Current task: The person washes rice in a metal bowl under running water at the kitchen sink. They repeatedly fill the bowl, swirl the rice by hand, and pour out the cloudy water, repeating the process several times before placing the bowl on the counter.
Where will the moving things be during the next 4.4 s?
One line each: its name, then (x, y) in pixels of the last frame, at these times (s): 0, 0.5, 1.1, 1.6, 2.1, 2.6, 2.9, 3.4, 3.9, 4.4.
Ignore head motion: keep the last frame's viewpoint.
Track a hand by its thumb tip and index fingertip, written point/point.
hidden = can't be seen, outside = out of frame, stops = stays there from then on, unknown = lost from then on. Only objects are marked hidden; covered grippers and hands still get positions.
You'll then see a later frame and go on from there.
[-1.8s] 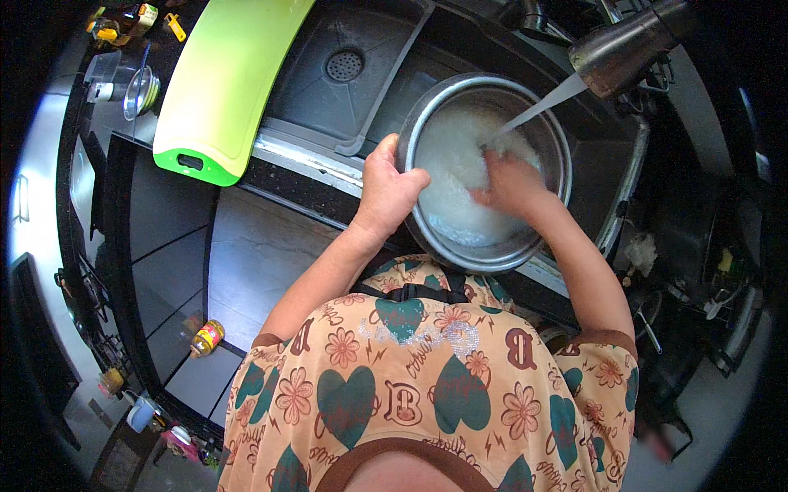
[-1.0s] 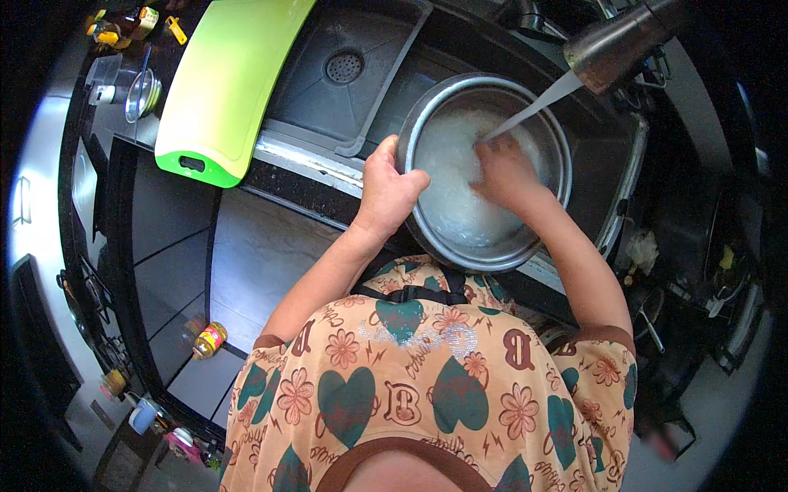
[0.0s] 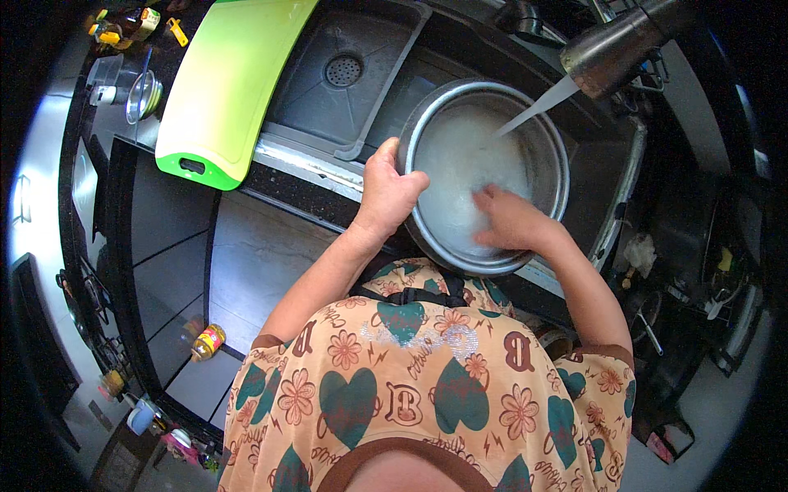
metal rice bowl: (484, 176) (492, 185) (486, 182) (514, 184) (501, 190) (479, 173) (474, 177) (416, 169) (400, 193) (232, 275)
left hand: (421, 174)/(420, 158) (429, 184)/(430, 164) (420, 184)/(420, 164) (449, 185)/(449, 160) (438, 199)/(440, 163) (408, 185)/(402, 151) (398, 194)/(396, 158) (340, 187)/(337, 158) (298, 226)/(294, 198) (182, 298)/(181, 281)
right hand: (481, 234)/(476, 198) (492, 106)/(500, 133) (496, 196)/(492, 190) (597, 67)/(607, 51) (582, 127)/(568, 121) (569, 136)/(556, 124) (570, 140)/(557, 126) (560, 156)/(556, 165) (556, 188)/(533, 190) (340, 269)/(355, 273)

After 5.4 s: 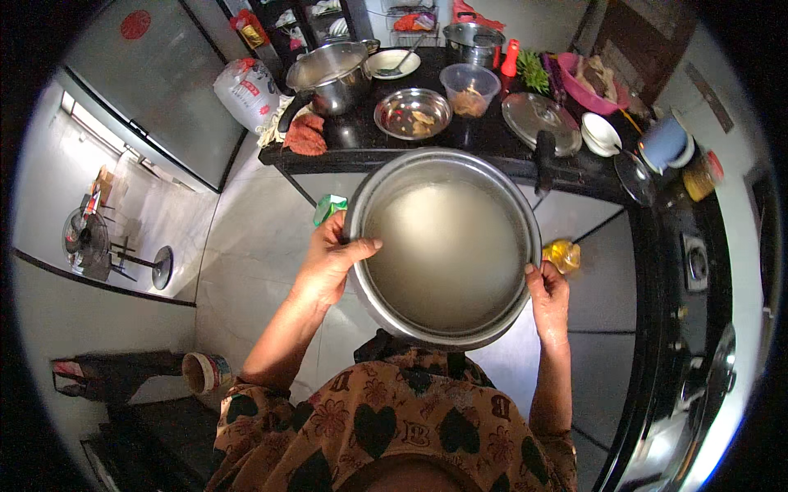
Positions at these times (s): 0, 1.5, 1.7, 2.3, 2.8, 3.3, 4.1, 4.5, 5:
metal rice bowl: (443, 247) (396, 46) (397, 43) (398, 41) (402, 34) (400, 34) (405, 26) (409, 22) (411, 18)
left hand: (376, 245)/(372, 226) (343, 21)/(347, 22) (348, 18)/(352, 20) (352, 10)/(357, 15) outside/(366, 4) outside outside outside outside
right hand: (528, 266)/(536, 286) (450, 59)/(445, 68) (447, 63)/(440, 70) (446, 61)/(439, 66) (447, 58)/(439, 65) (449, 60)/(441, 65) stops

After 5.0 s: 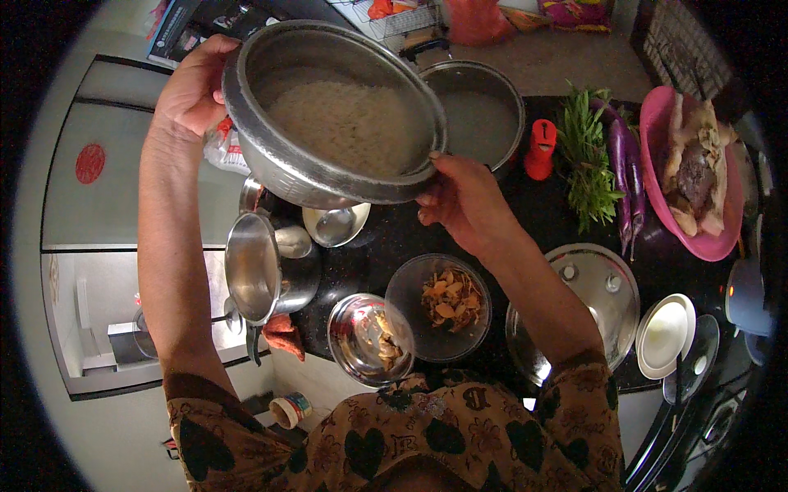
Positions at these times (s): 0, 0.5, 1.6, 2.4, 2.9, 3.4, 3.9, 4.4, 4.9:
metal rice bowl: (335, 113) (334, 113) (331, 121) (347, 311) (396, 338) (410, 336) (371, 338) (366, 329) (364, 339)
left hand: (236, 41)/(243, 50) (234, 30)/(247, 45) (221, 44)/(241, 56) (294, 361)/(306, 350) (348, 363)/(354, 361) (371, 362)/(366, 353) (335, 379)/(323, 364) (344, 377)/(332, 363) (345, 391)/(332, 377)
right hand: (438, 154)/(423, 166) (437, 150)/(420, 166) (440, 150)/(425, 160) (452, 283)/(431, 214) (473, 324)/(467, 283) (472, 318)/(468, 286) (471, 277)/(465, 263) (445, 203)/(444, 183) (362, 155)/(366, 126)

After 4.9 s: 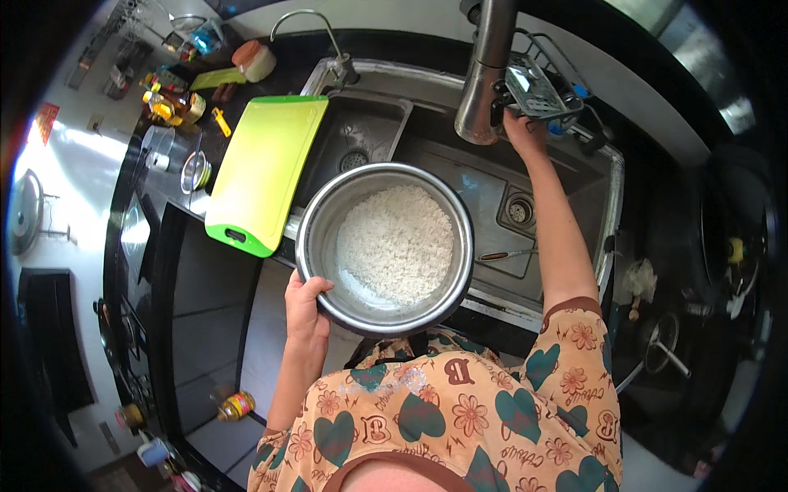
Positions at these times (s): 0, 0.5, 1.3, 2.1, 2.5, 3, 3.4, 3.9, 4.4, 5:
metal rice bowl: (384, 248) (331, 260) (416, 245) (407, 266) (411, 266) (420, 268) (422, 269) (422, 262) (450, 246) (425, 268)
left hand: (327, 282)/(321, 259) (279, 297)/(270, 276) (369, 260)/(362, 242) (364, 267)/(359, 259) (350, 255)/(358, 261) (349, 259)/(360, 265) (344, 260)/(361, 261) (353, 257)/(362, 259) (378, 259)/(386, 262) (356, 255)/(366, 259)
right hand: (501, 112)/(520, 97) (431, 218)/(424, 221) (523, 263)/(524, 261) (525, 221)/(515, 220) (517, 238)/(515, 239) (500, 234)/(497, 245) (500, 234)/(496, 248) (512, 231)/(502, 241) (549, 218)/(541, 229) (521, 239)/(511, 247)

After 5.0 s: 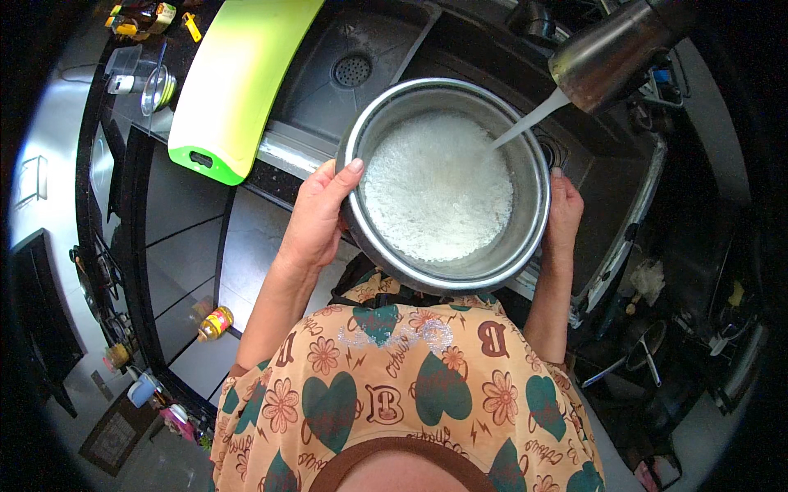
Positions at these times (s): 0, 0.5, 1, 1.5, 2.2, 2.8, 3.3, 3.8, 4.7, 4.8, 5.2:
metal rice bowl: (443, 186) (433, 165) (454, 185) (446, 184) (458, 178) (461, 184) (463, 187) (465, 182) (451, 128) (478, 139) (562, 198)
left hand: (358, 161)/(370, 166) (356, 181)/(354, 156) (375, 191)/(379, 169) (376, 194)/(376, 166) (381, 188)/(381, 161) (384, 190)/(385, 163) (386, 192)/(387, 165) (386, 186)/(387, 161) (342, 153)/(341, 127) (359, 151)/(362, 121) (454, 147)/(466, 125)
right hand: (555, 172)/(540, 177) (547, 168)/(536, 174) (565, 178)/(554, 196) (553, 179)/(541, 191) (572, 108)/(570, 105) (589, 72)/(594, 66) (597, 76)/(590, 71) (599, 66)/(599, 60) (497, 135)/(500, 136) (517, 160)/(518, 159) (555, 235)/(558, 226)

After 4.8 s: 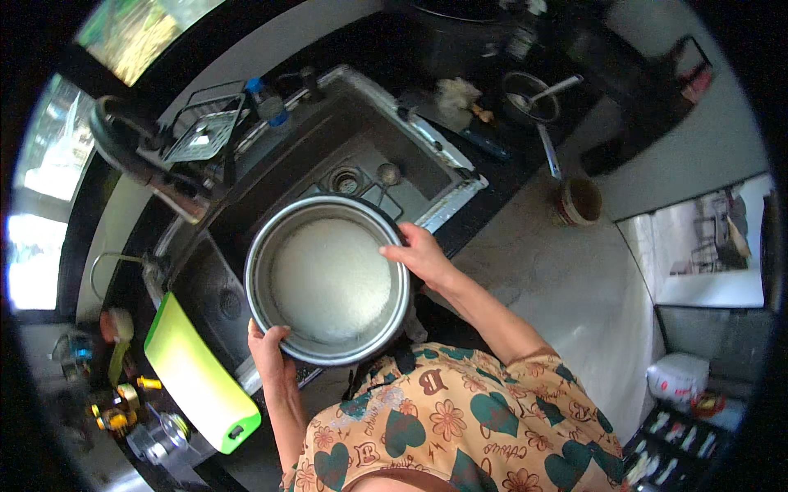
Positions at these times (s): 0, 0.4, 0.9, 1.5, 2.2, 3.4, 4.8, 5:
metal rice bowl: (327, 279) (415, 262) (433, 251) (450, 243) (422, 125) (345, 60) hidden hidden
small steel saucepan with ladle: (531, 98) (531, 98) (531, 98) (531, 98) (255, 181) (279, 144) hidden hidden
left hand: (285, 328)/(273, 307) (330, 285)/(328, 261) (359, 226)/(359, 224) (276, 195)/(284, 202) (295, 287)/(288, 288) (272, 165)/(261, 157) (600, 210)/(607, 208) (617, 223)/(622, 223)
right hand: (383, 248)/(389, 241) (460, 268)/(461, 257) (482, 286)/(489, 266) (509, 278)/(516, 256) (487, 157)/(492, 144) (409, 165)/(407, 168) (518, 331)/(522, 336) (566, 337)/(567, 339)

